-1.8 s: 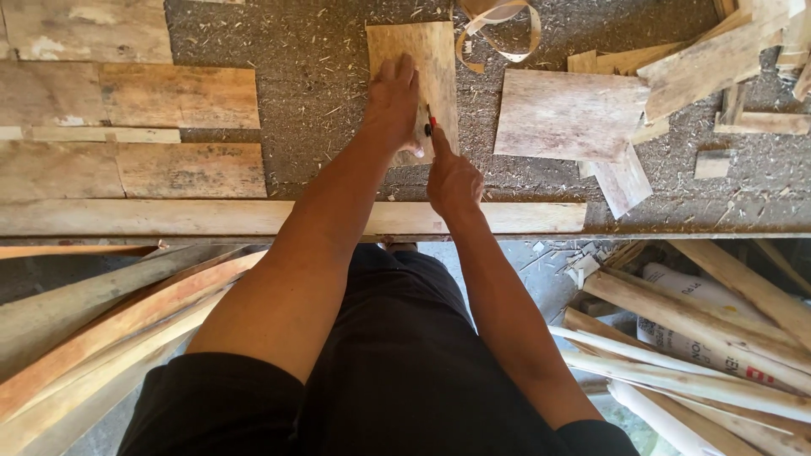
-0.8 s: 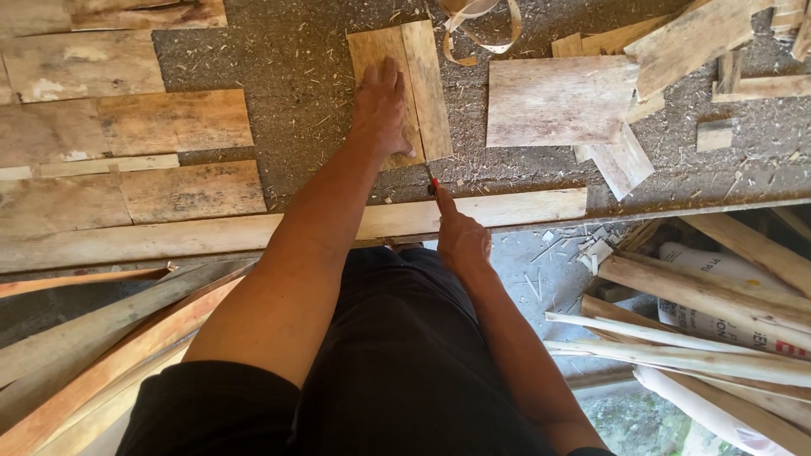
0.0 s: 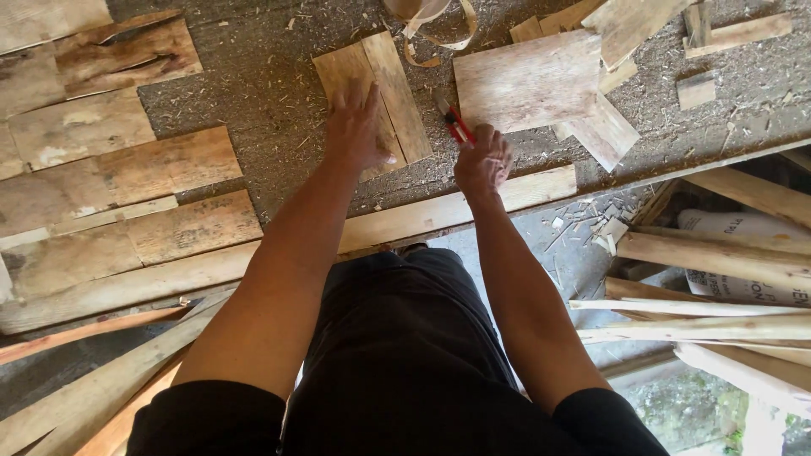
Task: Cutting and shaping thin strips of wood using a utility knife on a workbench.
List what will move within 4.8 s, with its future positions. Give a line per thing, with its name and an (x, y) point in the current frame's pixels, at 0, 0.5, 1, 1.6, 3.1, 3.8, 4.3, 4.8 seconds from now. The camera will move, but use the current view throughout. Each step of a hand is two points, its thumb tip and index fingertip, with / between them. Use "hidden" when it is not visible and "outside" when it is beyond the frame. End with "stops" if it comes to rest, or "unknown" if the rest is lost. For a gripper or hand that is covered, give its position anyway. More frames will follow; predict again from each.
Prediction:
red utility knife: (455, 124) (427, 87) stops
tan rectangular veneer piece: (356, 108) (362, 99) (369, 89) (370, 83) (561, 49) stops
speckled rectangular veneer piece: hidden hidden hidden hidden (354, 86) (350, 90) (336, 94) (291, 103)
veneer offcut strip: (397, 96) (401, 86) (527, 40) (534, 30) stops
left hand: (391, 167)/(372, 81) (396, 150)/(346, 97) (377, 152)/(339, 114) (363, 143)/(334, 120) (355, 143)/(336, 133) (359, 148)/(340, 143) (330, 124)/(321, 134) (243, 130)/(224, 125)
right hand: (467, 144)/(476, 134) (408, 141)/(427, 111) (498, 102)/(507, 107) (427, 113)/(433, 99) (569, 87)/(593, 80) (381, 139)/(398, 108) (394, 109)/(395, 96) (363, 98)/(367, 79)

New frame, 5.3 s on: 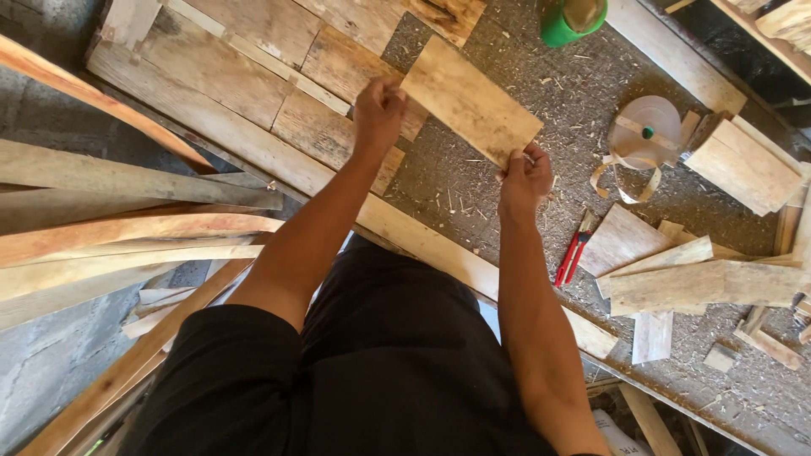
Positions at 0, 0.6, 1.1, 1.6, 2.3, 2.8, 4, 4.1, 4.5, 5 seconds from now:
speckled rectangular veneer piece: (471, 101) (449, 58) (444, 54) stops
left hand: (402, 93)/(400, 78) (369, 53)/(376, 46) (369, 54)/(374, 51) (366, 52)/(371, 51) (381, 44)/(378, 38) (397, 48)/outside (379, 33)/(387, 16) (373, 29)/(384, 20) (379, 24)/(382, 22) (376, 26)/(389, 14)
right hand: (517, 150)/(521, 145) (495, 100)/(498, 97) (492, 100)/(497, 97) (488, 98)/(498, 95) (486, 102)/(496, 98) (486, 102)/(494, 98) (485, 102)/(494, 99) (485, 102)/(493, 98) (485, 101)/(494, 98) (485, 96)/(499, 91)

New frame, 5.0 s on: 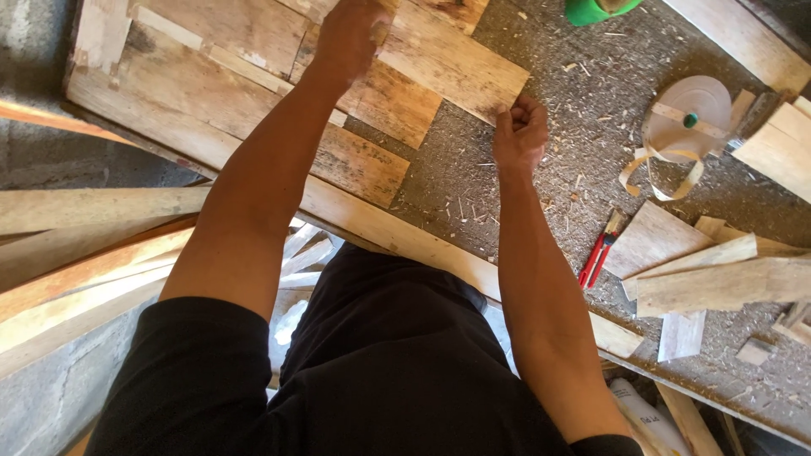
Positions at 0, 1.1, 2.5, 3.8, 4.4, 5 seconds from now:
red utility knife: (599, 251) (599, 287) (593, 259) (681, 319) (770, 321) outside
speckled rectangular veneer piece: (456, 63) (462, 86) stops
left hand: (375, 38)/(388, 23) (486, 264)/(491, 243) (542, 298)/(557, 253) (560, 302)/(572, 263) (569, 318)/(587, 283) (569, 322)/(578, 287)
right hand: (502, 107)/(518, 101) (575, 310)/(592, 305) (562, 285)/(577, 275) (671, 329)/(678, 321) (755, 316)/(759, 316) (784, 309)/outside

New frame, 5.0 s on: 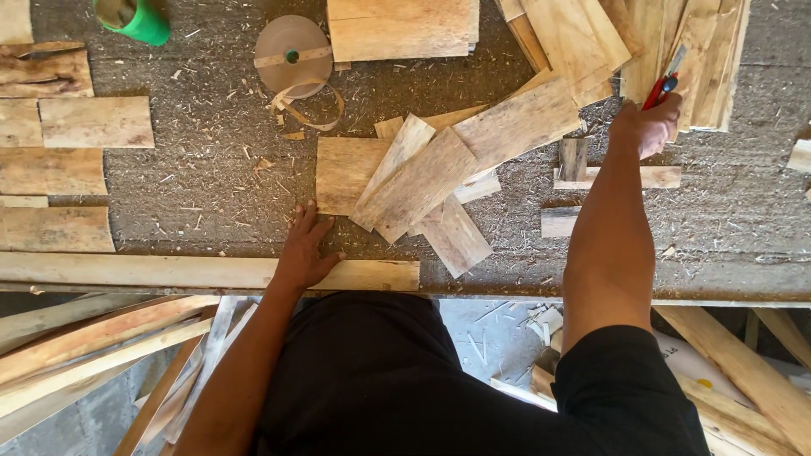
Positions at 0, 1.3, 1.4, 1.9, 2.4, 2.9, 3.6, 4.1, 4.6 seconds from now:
red utility knife: (663, 86) (661, 90) (661, 88) (655, 85) (634, 90) (653, 122) (601, 149) (416, 182) (366, 197)
thin narrow wood strip: hidden hidden hidden hidden hidden (673, 58) (623, 50) (346, 138) (301, 161)
left hand: (343, 257)/(332, 220) (344, 256)/(331, 218) (343, 256)/(330, 218) (343, 256)/(331, 219) (343, 257)/(331, 219) (342, 256)/(331, 218) (338, 251)/(323, 219) (320, 186)/(318, 190) (307, 176)/(313, 171)
right hand: (635, 117)/(673, 103) (618, 92)/(664, 92) (620, 93)/(661, 91) (635, 103)/(648, 96) (603, 107)/(628, 100) (623, 127)/(638, 121) (583, 139)/(595, 131) (398, 198)/(401, 188) (350, 213)/(356, 207)

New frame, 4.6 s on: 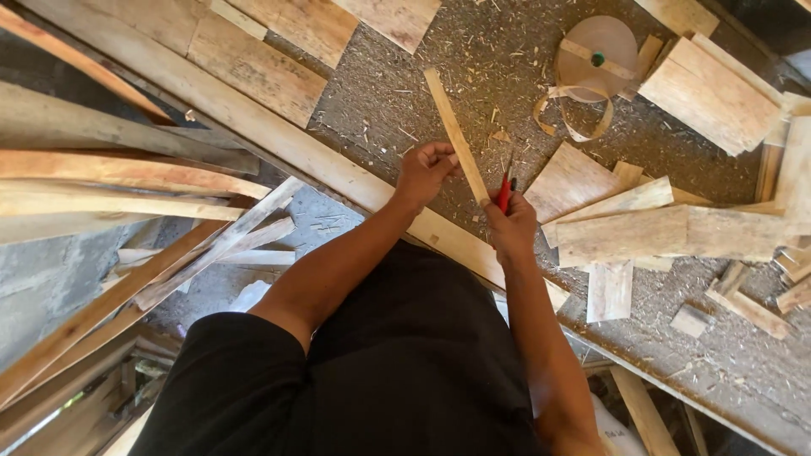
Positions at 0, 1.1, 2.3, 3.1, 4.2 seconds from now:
red utility knife: (506, 190) (773, 186) (764, 155) (755, 160) (744, 197)
thin narrow wood strip: (457, 139) outside stops
left hand: (456, 155)/(458, 152) (438, 212)/(426, 172) (455, 220)/(426, 182) (453, 221)/(423, 188) (458, 208)/(436, 171)
right hand: (484, 201)/(490, 196) (754, 173)/(763, 175) (743, 162)/(750, 159) (744, 169)/(773, 168) (725, 180)/(726, 181)

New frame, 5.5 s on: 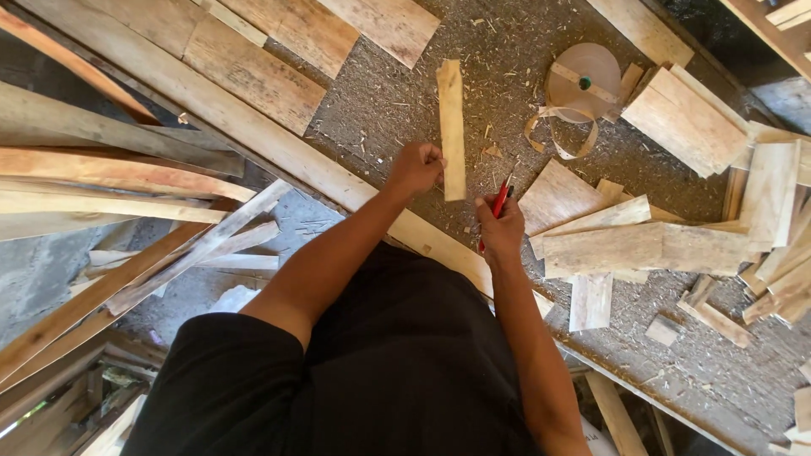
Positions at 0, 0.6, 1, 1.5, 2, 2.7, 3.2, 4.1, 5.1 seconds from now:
red utility knife: (501, 200) (483, 193) (473, 124) (469, 82) (470, 80) (470, 81) (468, 79) (467, 87) (466, 85)
pale narrow wood strip: (451, 129) (449, 113) stops
left hand: (444, 159)/(443, 162) (433, 136)/(426, 132) (429, 153)/(457, 103) (421, 161)/(456, 103) stops
right hand: (478, 201)/(487, 200) (470, 187)/(478, 190) (465, 142)/(484, 114) (464, 98)/(479, 70) (466, 100)/(482, 69) (466, 99)/(484, 69) (465, 96)/(482, 67) (468, 105)/(473, 77) (464, 108)/(477, 72)

